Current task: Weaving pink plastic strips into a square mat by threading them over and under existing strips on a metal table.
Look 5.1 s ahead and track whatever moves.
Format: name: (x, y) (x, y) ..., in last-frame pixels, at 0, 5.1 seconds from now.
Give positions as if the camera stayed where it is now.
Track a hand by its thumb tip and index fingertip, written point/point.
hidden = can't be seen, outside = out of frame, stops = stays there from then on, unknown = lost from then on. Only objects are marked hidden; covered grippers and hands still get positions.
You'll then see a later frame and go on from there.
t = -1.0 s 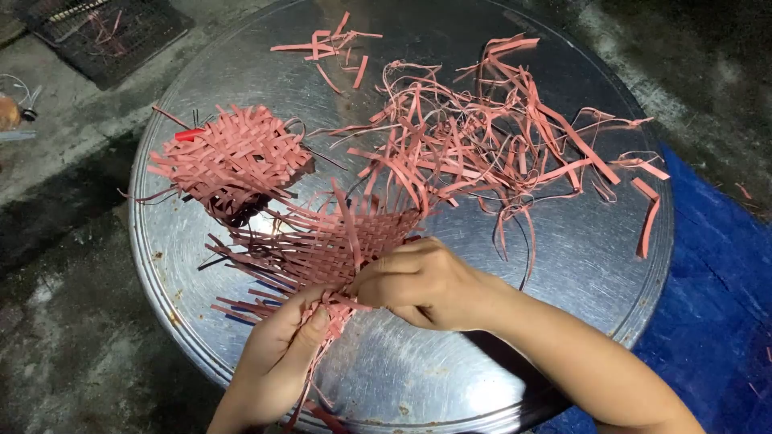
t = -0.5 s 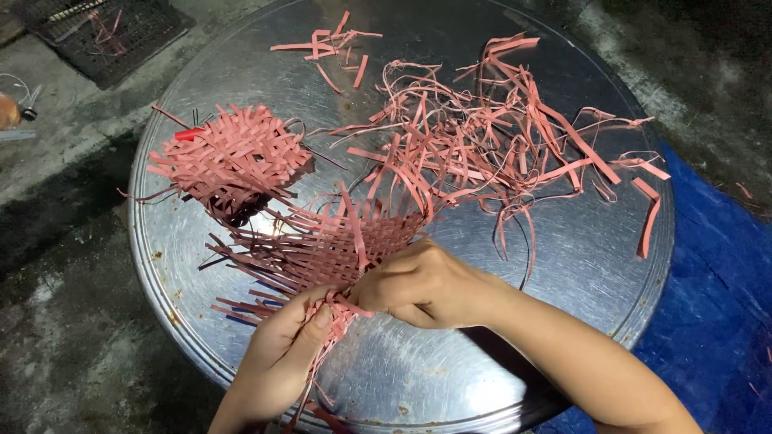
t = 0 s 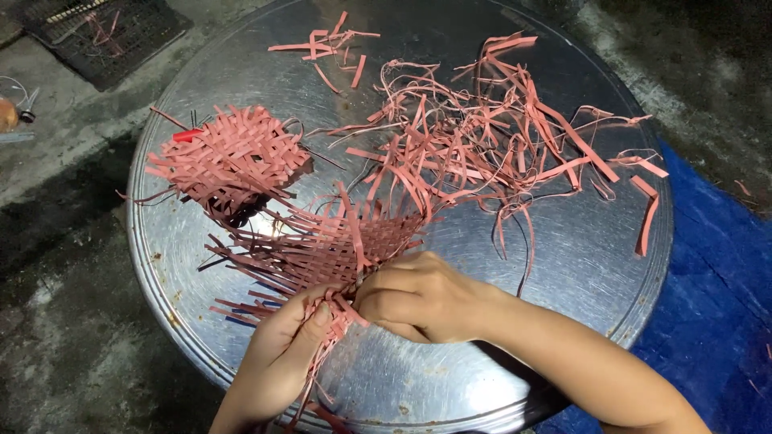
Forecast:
large pink woven mat: (339, 265) (368, 293)
right hand: (372, 321)/(364, 311) (478, 308)/(492, 319)

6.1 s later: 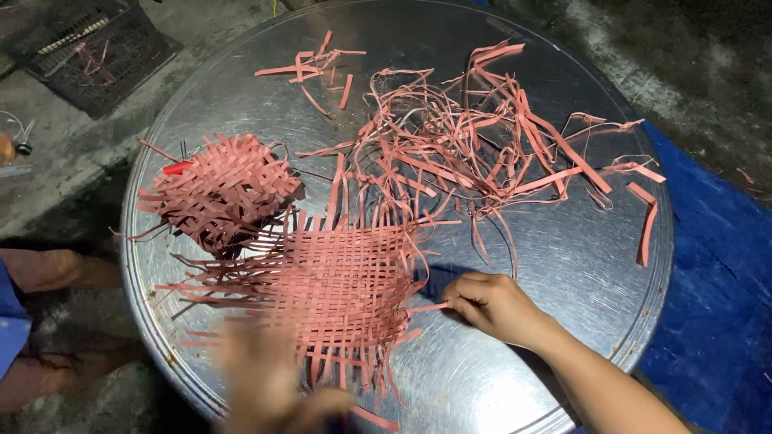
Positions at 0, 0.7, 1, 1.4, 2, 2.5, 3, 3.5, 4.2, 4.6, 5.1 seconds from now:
large pink woven mat: (341, 289) (308, 263) (313, 254) (327, 261) (333, 273) (337, 274) (341, 271) (341, 272) (344, 270) (346, 268) (337, 259)
right hand: (448, 301)/(448, 304) (393, 284)/(391, 289) (375, 275)/(370, 278) (369, 285)/(363, 282) (363, 299)/(365, 298) (361, 295)/(367, 298) (368, 280)/(368, 294) (364, 293)/(370, 294) (369, 283)/(373, 294) (367, 284)/(386, 291) (377, 292)/(380, 294)

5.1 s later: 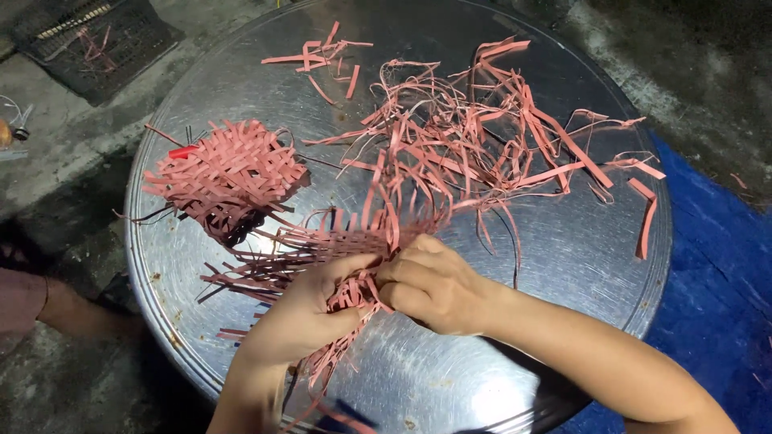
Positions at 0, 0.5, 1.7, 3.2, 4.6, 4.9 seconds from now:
large pink woven mat: (344, 256) (349, 252) (318, 266) stops
left hand: (364, 310)/(379, 259) (369, 300)/(384, 283) (368, 314)/(380, 261) (372, 314)/(381, 259) (368, 314)/(382, 265) (370, 313)/(384, 266)

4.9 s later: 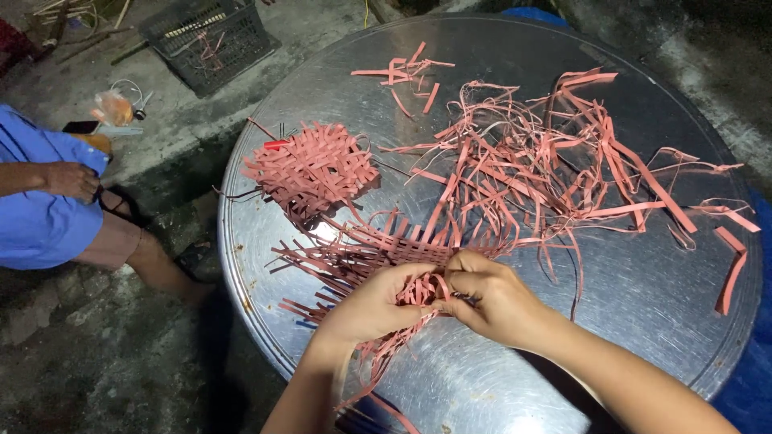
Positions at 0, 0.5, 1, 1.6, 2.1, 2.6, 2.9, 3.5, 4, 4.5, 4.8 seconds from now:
right hand: (437, 302)/(457, 303) (436, 305)/(454, 305) (441, 306)/(453, 302) (440, 299)/(459, 296) (435, 301)/(459, 297) (435, 299)/(457, 297) (434, 299)/(453, 299) (442, 305)/(458, 302) (438, 311)/(455, 303) (439, 308)/(453, 296) (447, 315)/(452, 300)

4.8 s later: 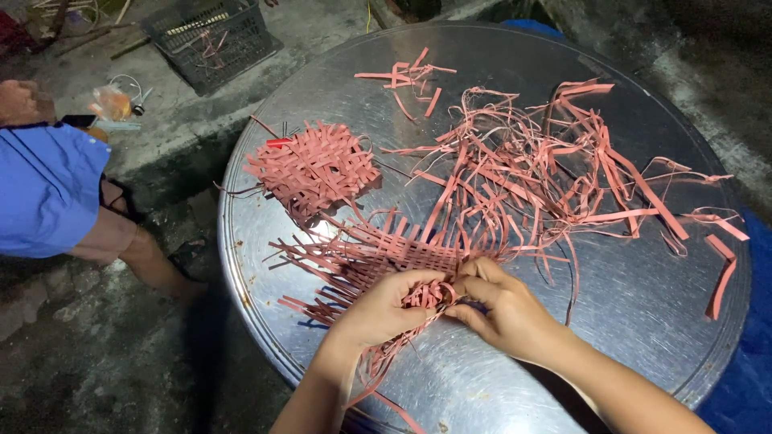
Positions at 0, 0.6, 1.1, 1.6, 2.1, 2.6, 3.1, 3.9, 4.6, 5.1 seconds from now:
large pink woven mat: (386, 264) (389, 266) (389, 269) (386, 270) (385, 271) (386, 269) (386, 264) (392, 269) (416, 292) (422, 276)
left hand: (429, 312)/(448, 274) (433, 312)/(448, 277) (434, 312)/(447, 277) (427, 312)/(448, 279) (432, 313)/(452, 297) (435, 313)/(453, 294) (426, 304)/(444, 273) (431, 311)/(447, 282) (490, 398)/(476, 346) (348, 409)/(350, 431)
right hand: (447, 313)/(452, 299) (447, 311)/(452, 299) (446, 306)/(456, 296) (442, 310)/(454, 300) (443, 312)/(436, 288) (436, 314)/(436, 284) (456, 308)/(454, 292) (455, 330)/(458, 294) (481, 328)/(474, 304) (502, 316)/(509, 289)

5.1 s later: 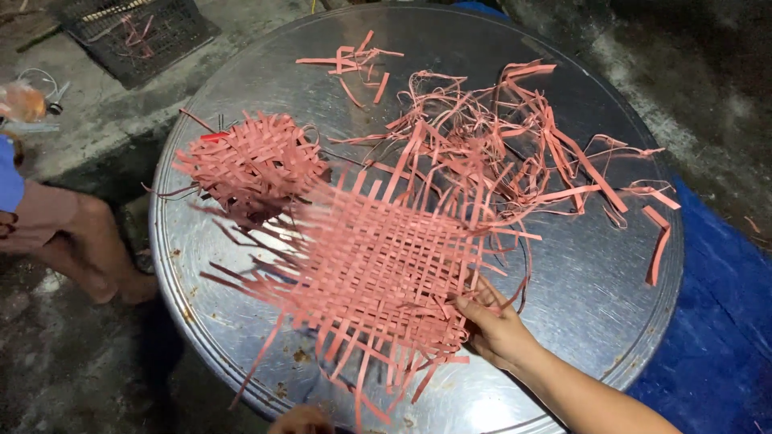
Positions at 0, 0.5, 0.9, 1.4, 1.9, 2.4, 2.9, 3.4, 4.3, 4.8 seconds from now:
large pink woven mat: (380, 271) (372, 252) (364, 258) (340, 257) (346, 261) (349, 269) (354, 273) (363, 280) (373, 279) (385, 284)
left hand: (313, 417)/outside (421, 376)/(419, 383) (385, 344)/(402, 315) (396, 373)/(383, 352) (386, 366)/(383, 359) (388, 365)/(391, 383) (411, 390)/(387, 372) (374, 370)/(384, 401) (393, 383)/(386, 430) (392, 374)/(384, 397)
right hand: (462, 304)/(467, 276) (444, 313)/(452, 290) (432, 333)/(442, 310) (470, 352)/(460, 342) (467, 351)/(466, 329) (454, 346)/(445, 324) (442, 358)/(443, 346) (446, 366)/(446, 352) (438, 360)/(441, 350) (435, 358)/(439, 349)

